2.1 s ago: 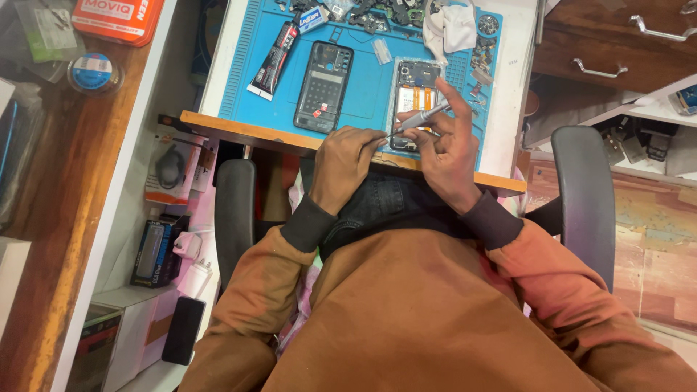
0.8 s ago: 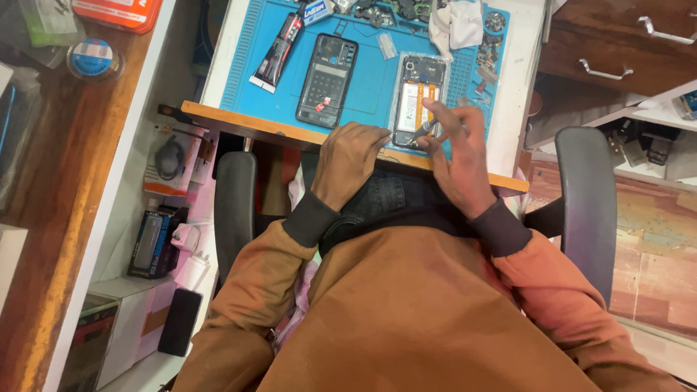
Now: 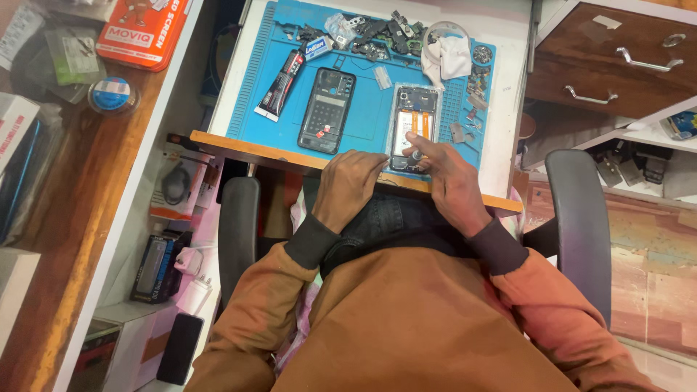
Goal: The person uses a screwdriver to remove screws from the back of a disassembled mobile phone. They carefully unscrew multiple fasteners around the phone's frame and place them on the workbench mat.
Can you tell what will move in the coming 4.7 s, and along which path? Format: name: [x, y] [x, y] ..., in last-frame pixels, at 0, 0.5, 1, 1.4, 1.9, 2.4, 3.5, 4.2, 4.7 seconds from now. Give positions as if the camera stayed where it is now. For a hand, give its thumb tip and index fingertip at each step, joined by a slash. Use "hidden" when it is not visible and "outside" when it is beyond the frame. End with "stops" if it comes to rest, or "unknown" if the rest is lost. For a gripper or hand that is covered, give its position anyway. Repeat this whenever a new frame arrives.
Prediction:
silver precision screwdriver: [418, 155] [420, 154] [417, 155] [419, 154] [419, 154] [428, 150] stops
left hand: [383, 164]/[383, 159] [384, 167]/[385, 160] [386, 168]/[386, 161] [385, 169]/[386, 162] [388, 168]/[387, 164] [389, 169]/[387, 162] [395, 173]/[392, 167] stops
right hand: [431, 165]/[410, 134] [426, 166]/[411, 139] [429, 164]/[412, 132] [425, 160]/[417, 130] [421, 162]/[418, 130] [427, 157]/[444, 116] [421, 156]/[452, 113] [424, 153]/[458, 111] [419, 154]/[450, 112]

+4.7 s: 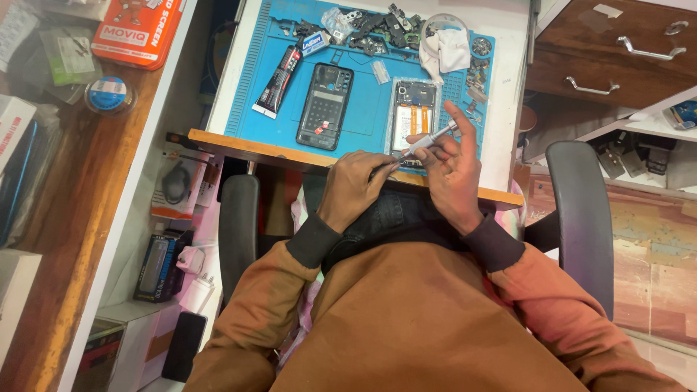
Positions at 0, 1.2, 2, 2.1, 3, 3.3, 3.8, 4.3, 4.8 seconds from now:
right hand: [418, 149]/[449, 106] [437, 146]/[454, 99] [439, 152]/[425, 119] [437, 153]/[420, 118] [440, 156]/[419, 122] [422, 156]/[428, 118] [434, 154]/[430, 121] [432, 157]/[414, 127] [431, 150]/[418, 122]

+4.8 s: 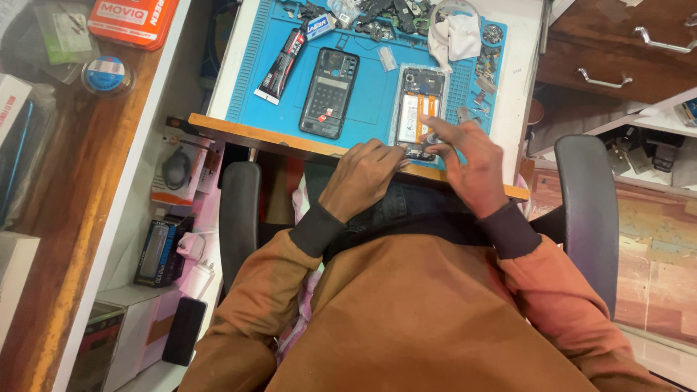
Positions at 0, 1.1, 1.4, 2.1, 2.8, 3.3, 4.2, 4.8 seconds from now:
right hand: [438, 143]/[427, 114] [438, 148]/[424, 115] [434, 145]/[430, 110] [438, 149]/[424, 117] [437, 148]/[436, 107] [426, 146]/[458, 100] [430, 146]/[469, 102] [428, 136]/[456, 86]

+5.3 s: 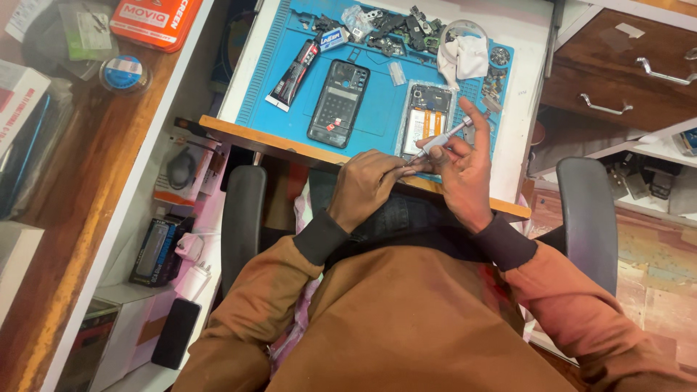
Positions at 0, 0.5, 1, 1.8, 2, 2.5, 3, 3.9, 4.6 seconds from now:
silver precision screwdriver: [439, 140] [438, 142] [438, 142] [457, 129] [449, 135] [441, 141] stops
left hand: [403, 169]/[402, 164] [401, 169]/[402, 163] [403, 169]/[403, 163] [412, 176]/[408, 143] [405, 167]/[405, 160] [405, 167]/[405, 161] [405, 168]/[404, 160] [405, 169]/[406, 161] [357, 143]/[315, 86]
right hand: [433, 147]/[464, 102] [432, 149]/[463, 104] [433, 151]/[464, 105] [452, 137]/[484, 91] [446, 143]/[470, 99] [445, 148]/[453, 107] [449, 154]/[432, 113] [444, 152]/[433, 112] [440, 151]/[433, 110]

